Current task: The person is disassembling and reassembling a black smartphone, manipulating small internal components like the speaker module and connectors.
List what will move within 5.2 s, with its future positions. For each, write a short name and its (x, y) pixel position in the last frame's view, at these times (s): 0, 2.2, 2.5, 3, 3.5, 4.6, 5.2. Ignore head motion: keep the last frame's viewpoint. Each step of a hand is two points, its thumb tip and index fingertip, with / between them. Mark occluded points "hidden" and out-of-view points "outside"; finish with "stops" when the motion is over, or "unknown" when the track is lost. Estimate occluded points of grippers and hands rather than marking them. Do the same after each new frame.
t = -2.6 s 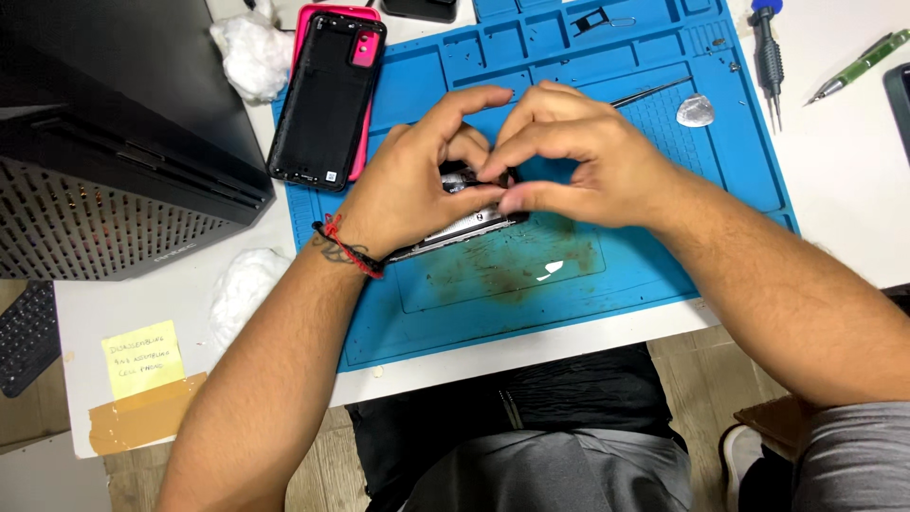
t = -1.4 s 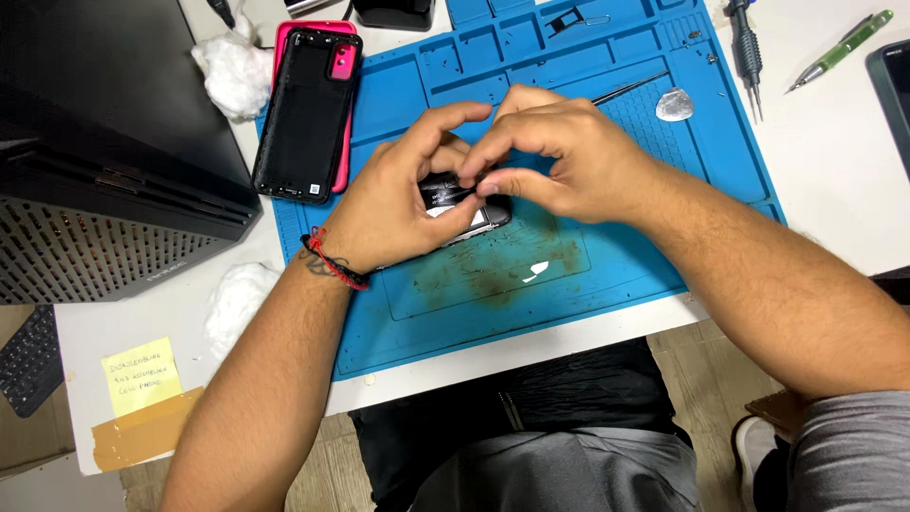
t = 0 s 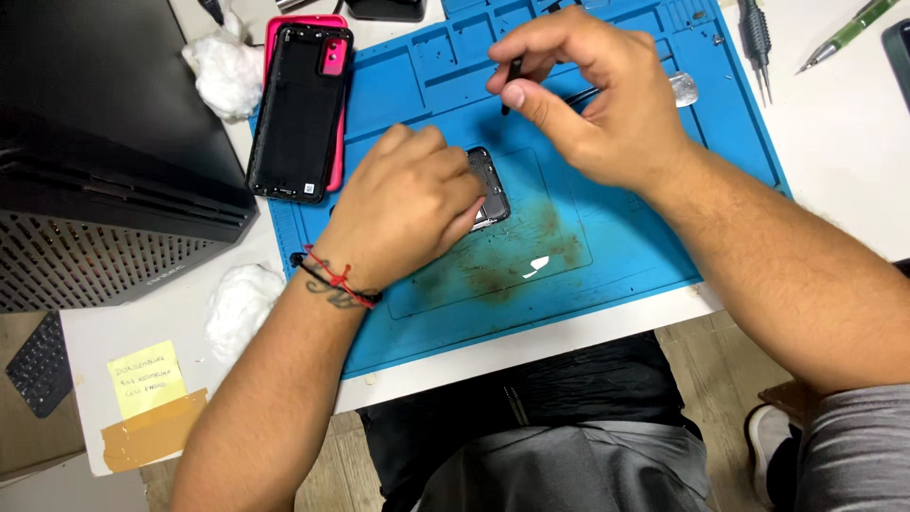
small black precision screwdriver: (510, 85) outside (541, 71) (491, 128) (490, 136) (472, 152) (464, 160)
left hand: (488, 201)/(455, 204) (496, 55)/(511, 45) (463, 97)/(483, 81) (493, 152)/(483, 150) (491, 155)/(474, 158) (489, 177)/(472, 114) (491, 179)/(481, 102)
right hand: (503, 81)/(499, 53) outside (518, 79)/(546, 32) (468, 146)/(503, 106) (467, 156)/(500, 117) (471, 148)/(461, 146) (467, 157)/(473, 153)

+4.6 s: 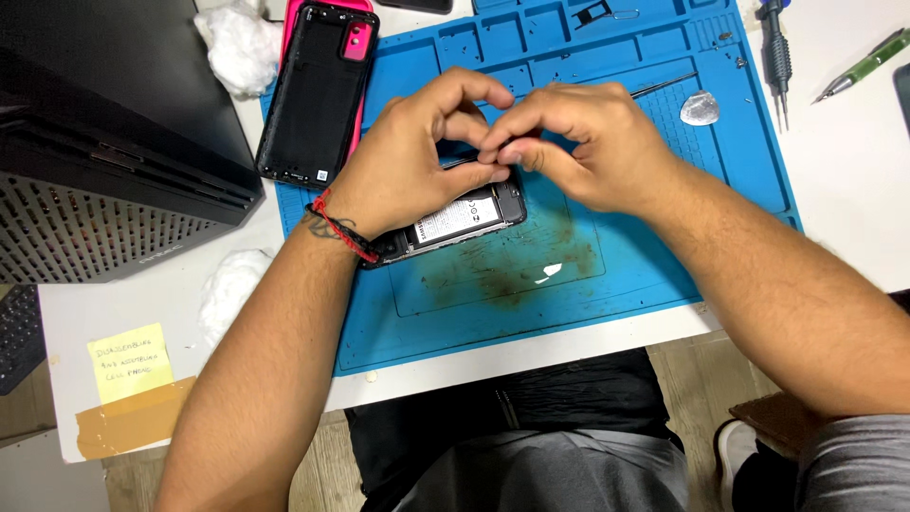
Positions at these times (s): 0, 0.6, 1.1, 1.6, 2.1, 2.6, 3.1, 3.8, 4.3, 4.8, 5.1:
small black precision screwdriver: (498, 154) (489, 161) (496, 158) (491, 165) (501, 153) (501, 148) (521, 103) (517, 107) stops
left hand: (511, 181)/(502, 116) (514, 183)/(513, 105) (514, 174)/(510, 101) (507, 174)/(505, 93) (517, 171)/(513, 92) (514, 172)/(509, 82) (513, 135)/(520, 88) (507, 136)/(517, 95) (506, 133)/(514, 95) (505, 135)/(514, 97) (508, 131)/(509, 90)
right hand: (498, 150)/(488, 147) (493, 159)/(500, 155) (485, 171)/(500, 156) (484, 177)/(478, 156) (496, 160)/(490, 146) (500, 145)/(488, 134) (500, 108)/(530, 82) (496, 117)/(528, 89) (497, 114)/(527, 87) (496, 115)/(525, 87) (489, 120)/(523, 98)

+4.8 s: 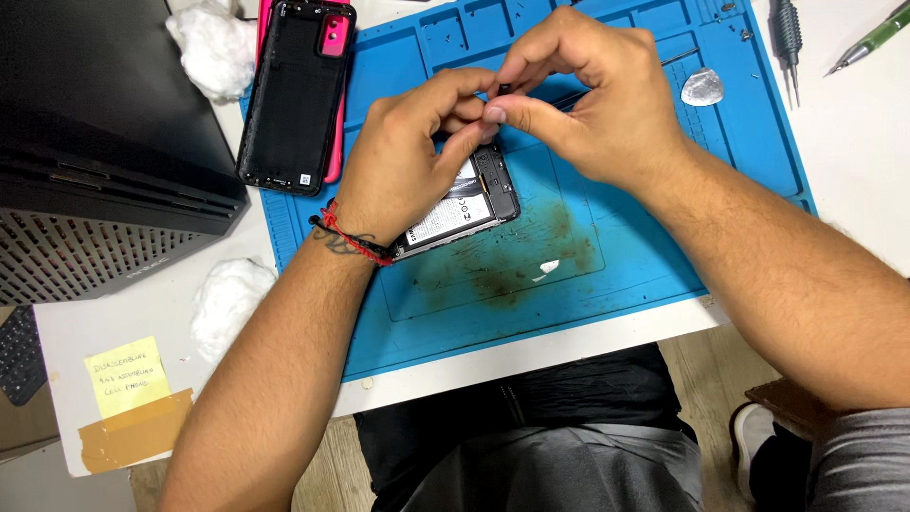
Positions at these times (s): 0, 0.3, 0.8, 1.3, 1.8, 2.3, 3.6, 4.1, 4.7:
small black precision screwdriver: (502, 97) (504, 101) (490, 108) (482, 109) (489, 111) (488, 107) (487, 111) (481, 96) (478, 100)
left hand: (492, 129)/(499, 89) (495, 124)/(493, 81) (501, 135)/(481, 56) (504, 128)/(474, 66) (501, 131)/(473, 69) (496, 132)/(478, 71) (502, 130)/(478, 70) (492, 130)/(478, 74) (481, 132)/(472, 79)
right hand: (481, 108)/(510, 77) (473, 114)/(509, 89) (480, 109)/(496, 96) (469, 115)/(490, 95) (472, 126)/(475, 100) (472, 126)/(458, 102) (479, 115)/(467, 97) (474, 100)/(467, 82) (453, 112)/(477, 84)

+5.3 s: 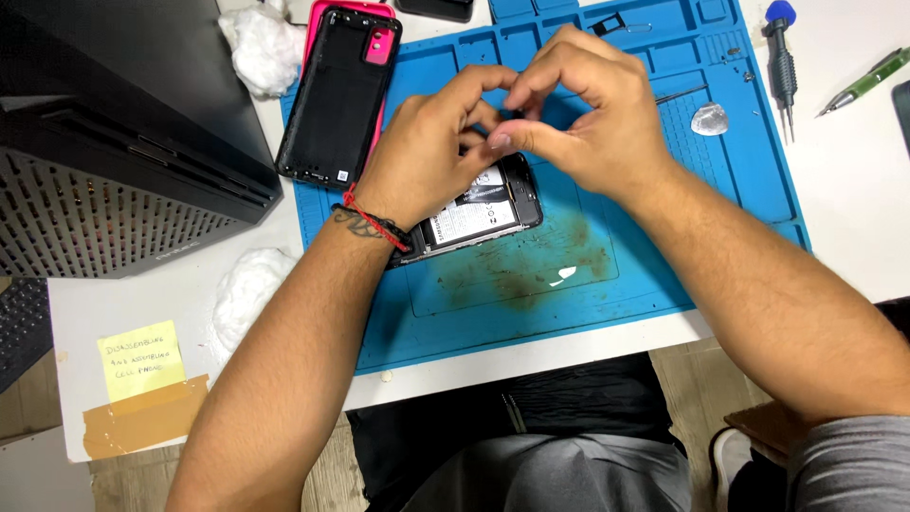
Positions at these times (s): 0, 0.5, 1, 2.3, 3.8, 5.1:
small black precision screwdriver: (513, 118) (507, 121) (508, 122) (507, 130) (504, 125) (487, 86)
metal tweezers: (665, 98) (665, 98) (665, 98) (665, 98) (665, 98) (645, 108)
left hand: (513, 142)/(514, 93) (508, 146)/(512, 85) (524, 142)/(504, 64) (515, 148)/(512, 72) (512, 145)/(507, 62) (472, 102)/(487, 94)
right hand: (484, 137)/(515, 105) (487, 126)/(516, 121) (501, 121)/(488, 121) (502, 130)/(502, 118) (492, 131)/(506, 112) (663, 119)/(651, 95)

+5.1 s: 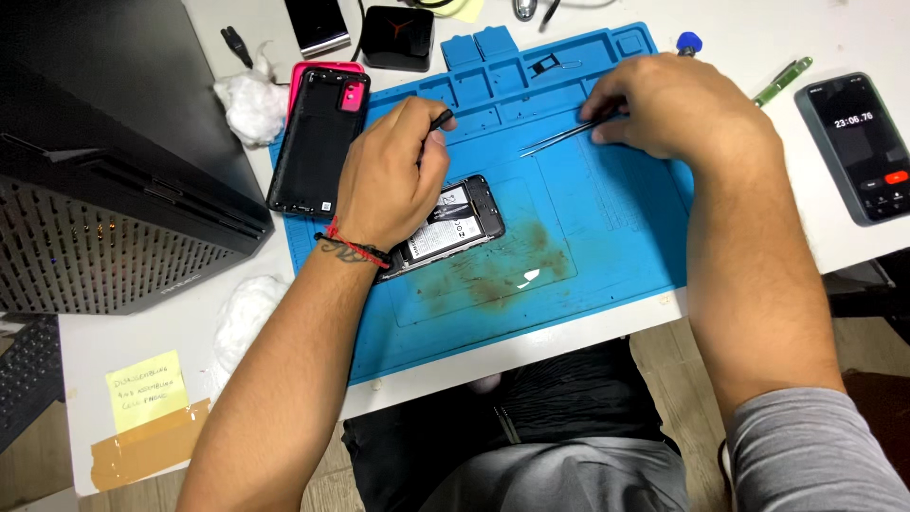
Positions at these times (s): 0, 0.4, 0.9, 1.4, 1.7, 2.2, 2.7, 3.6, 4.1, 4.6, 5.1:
small black precision screwdriver: (439, 121) (419, 126) (418, 127) (423, 130) (422, 132) (420, 133) (430, 132) (434, 137) (434, 134) (439, 128) (442, 129)
metal tweezers: (580, 129) (544, 127) (515, 147) (513, 146) (527, 128) (571, 84) (535, 138) (521, 142) stops
left hand: (428, 135)/(440, 128) (421, 132)/(414, 137) (419, 133)/(414, 136) (425, 138)/(416, 142) (424, 139)/(415, 143) (423, 141)/(413, 148) (427, 142)/(421, 149) (435, 144)/(418, 157) (432, 143)/(426, 152) (441, 132)/(433, 144) (443, 133)/(441, 142)
right hand: (598, 137)/(587, 119) (564, 128)/(549, 119) (530, 139)/(513, 139) (522, 137)/(509, 140) (543, 110)/(531, 114) (593, 74)/(574, 82) (541, 143)/(529, 130) (524, 139)/(515, 136) stops

